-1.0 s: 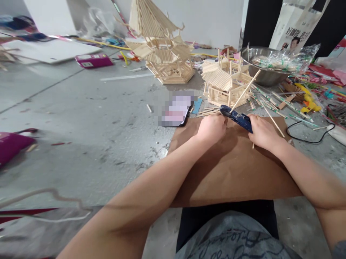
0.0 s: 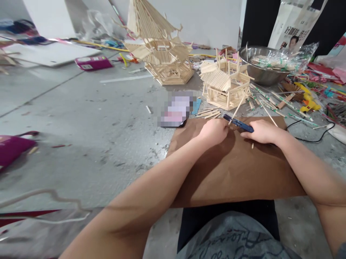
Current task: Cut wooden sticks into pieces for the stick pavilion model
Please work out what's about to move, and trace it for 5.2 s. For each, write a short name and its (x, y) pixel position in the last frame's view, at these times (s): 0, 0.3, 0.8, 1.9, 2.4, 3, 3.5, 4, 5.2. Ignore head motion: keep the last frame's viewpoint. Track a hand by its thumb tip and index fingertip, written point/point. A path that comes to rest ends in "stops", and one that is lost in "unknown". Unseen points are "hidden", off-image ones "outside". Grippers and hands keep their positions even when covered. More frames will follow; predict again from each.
blue pipe cutter: (242, 125) (248, 132) (249, 136) (253, 128) (253, 117) (257, 116) (263, 115) stops
long wooden stick: (238, 106) (239, 111) (240, 113) (239, 115) (239, 115) (239, 115) (239, 115) (239, 115) (250, 121)
left hand: (226, 128)/(226, 132) (226, 130)/(227, 134) (229, 130)/(227, 134) (222, 125)/(220, 131) (212, 114)/(211, 119) (233, 128)/(233, 130) (227, 124)/(225, 126) (219, 125)/(221, 124) (243, 135)/(241, 141)
right hand: (242, 135)/(251, 134) (240, 123)/(251, 138) (239, 124)/(253, 141) (249, 116)/(253, 137) (251, 125)/(260, 117) (253, 124)/(265, 114) (256, 122)/(263, 111) (260, 121)/(261, 116) (244, 128)/(241, 130)

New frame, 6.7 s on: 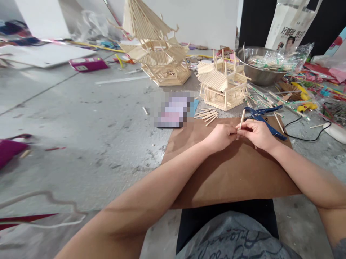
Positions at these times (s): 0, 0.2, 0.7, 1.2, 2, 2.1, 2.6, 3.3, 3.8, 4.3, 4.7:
blue pipe cutter: (260, 115) (260, 115) (260, 115) (260, 115) (259, 116) (259, 115) (269, 93) (263, 97) (258, 105) (242, 118) (239, 120)
long wooden stick: (242, 121) (241, 121) (242, 121) (242, 121) (234, 111) (234, 111) (231, 111) (235, 113) (233, 107) (233, 102) (237, 107)
short wooden stick: (238, 132) (238, 132) (238, 131) (238, 131) (232, 125) (232, 125) (233, 124) (236, 129) (230, 122) hidden hidden
left hand: (238, 136)/(235, 142) (237, 136)/(234, 142) (240, 136)/(236, 142) (240, 137)/(237, 142) (234, 128)/(233, 133) (234, 128)/(232, 133) (239, 126)/(238, 131) (242, 131)/(241, 135) (231, 125)/(231, 132) (221, 119)/(221, 126) (223, 121)/(222, 127)
right hand: (238, 132)/(234, 132) (237, 132)/(236, 132) (238, 132)/(236, 134) (238, 132)/(236, 134) (260, 128)/(269, 127) (261, 126)/(268, 127) (272, 108)/(279, 113) (261, 114)/(255, 110) (256, 124)/(252, 116) (252, 130)/(249, 115) (250, 132)/(248, 116)

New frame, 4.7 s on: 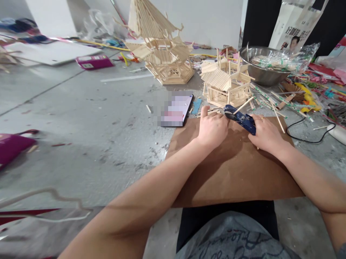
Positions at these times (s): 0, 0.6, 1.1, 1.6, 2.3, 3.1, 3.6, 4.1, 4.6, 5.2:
long wooden stick: (240, 107) (240, 108) (240, 109) (241, 107) (243, 104) (243, 105) (241, 107) (244, 104) stops
short wooden stick: hidden hidden hidden hidden (227, 118) (223, 117) (218, 116) hidden hidden hidden
left hand: (226, 121)/(224, 127) (227, 121)/(226, 127) (227, 123)/(227, 129) (230, 121)/(229, 126) (230, 117)/(229, 122) (226, 112)/(226, 117) (218, 117)/(221, 116) (234, 115)/(236, 118) (239, 114)/(235, 121) (239, 111)/(234, 120)
right hand: (252, 132)/(250, 116) (251, 131)/(251, 121) (251, 131)/(251, 123) (253, 132)/(252, 122) (250, 132)/(250, 122) (252, 130)/(252, 119) (253, 130)/(253, 120) (249, 132)/(251, 122) (251, 132)/(250, 119) (251, 133)/(250, 119)

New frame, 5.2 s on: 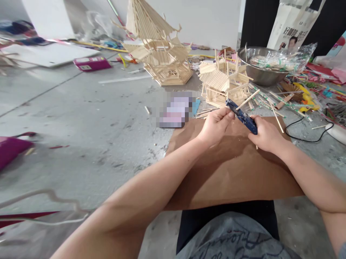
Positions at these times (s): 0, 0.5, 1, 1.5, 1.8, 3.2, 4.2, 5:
blue pipe cutter: (244, 118) (244, 118) (244, 118) (247, 128) (252, 135) (251, 134) (261, 122) (253, 120)
long wooden stick: (245, 103) (245, 102) (245, 103) (240, 112) (241, 120) (241, 116) hidden (242, 125)
left hand: (237, 112)/(232, 121) (236, 112)/(233, 119) (236, 114)/(232, 123) (233, 120)/(231, 127) (232, 127)/(229, 132) (231, 125)/(229, 128) (229, 116)/(230, 122) (236, 125)/(233, 128)
right hand: (250, 133)/(249, 119) (250, 135)/(248, 121) (250, 131)/(247, 117) (245, 136)/(250, 138) (240, 137)/(253, 144) (247, 143)/(251, 144) (261, 132)/(261, 129) (242, 127)/(241, 122)

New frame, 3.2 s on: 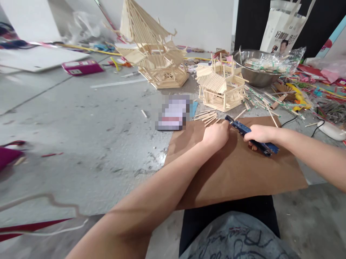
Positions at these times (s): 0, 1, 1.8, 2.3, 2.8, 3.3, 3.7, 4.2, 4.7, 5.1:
blue pipe cutter: (249, 134) (258, 122) (250, 119) stops
long wooden stick: (238, 117) hidden (239, 125) (239, 130) (242, 124) (241, 131) (243, 128) (239, 133) stops
short wooden stick: hidden (233, 109) hidden hidden (235, 124) (236, 132) (237, 128) (237, 137) (237, 137) hidden
left hand: (229, 126)/(227, 129) (226, 117)/(228, 123) (234, 126)/(231, 129) (237, 131)/(231, 137) (236, 126)/(237, 131) (239, 136)/(238, 138) (240, 134)/(237, 132) (241, 136)/(239, 139) (240, 139)/(238, 140) (239, 139)/(237, 142)
right hand: (245, 142)/(249, 143) (258, 131)/(257, 128) (239, 127)/(238, 122) (241, 131)/(242, 133) (246, 129)/(240, 123) (241, 137)/(237, 112) (246, 122)/(246, 122) (242, 130)/(239, 129) (240, 133)/(235, 127) (238, 134)/(237, 134)

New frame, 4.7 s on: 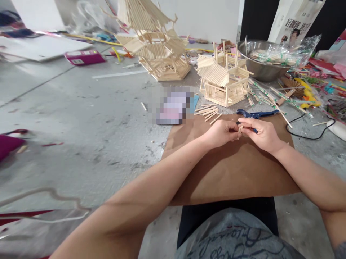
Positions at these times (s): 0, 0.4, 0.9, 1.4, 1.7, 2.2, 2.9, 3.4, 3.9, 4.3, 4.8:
blue pipe cutter: (254, 116) (254, 116) (254, 116) (254, 116) (254, 116) (254, 116) (254, 116) (252, 117) (264, 93) (260, 98) (260, 102)
long wooden stick: (240, 131) (240, 130) (239, 130) (241, 128) (239, 131) (242, 129) (241, 128) (230, 118) (234, 118) (240, 126) (230, 113)
short wooden stick: (238, 134) hidden hidden hidden hidden hidden (238, 133) (229, 122) (233, 123) (238, 128) (228, 117)
left hand: (241, 136)/(239, 138) (241, 136)/(238, 139) (240, 136)/(239, 140) (242, 137)/(242, 140) (240, 139)/(238, 144) (242, 138)/(240, 144) (241, 135)/(239, 140) (236, 121)/(234, 127) (239, 123)/(239, 127) (245, 132)/(245, 137) (229, 120)/(227, 129)
right hand: (242, 130)/(236, 123) (239, 131)/(238, 131) (239, 132)/(237, 133) (240, 131)/(240, 133) (240, 134)/(239, 137) (241, 133)/(240, 135) (242, 129)/(245, 125) (257, 125)/(263, 127) (264, 115)/(268, 116) (260, 121)/(253, 115) (262, 121)/(260, 104)

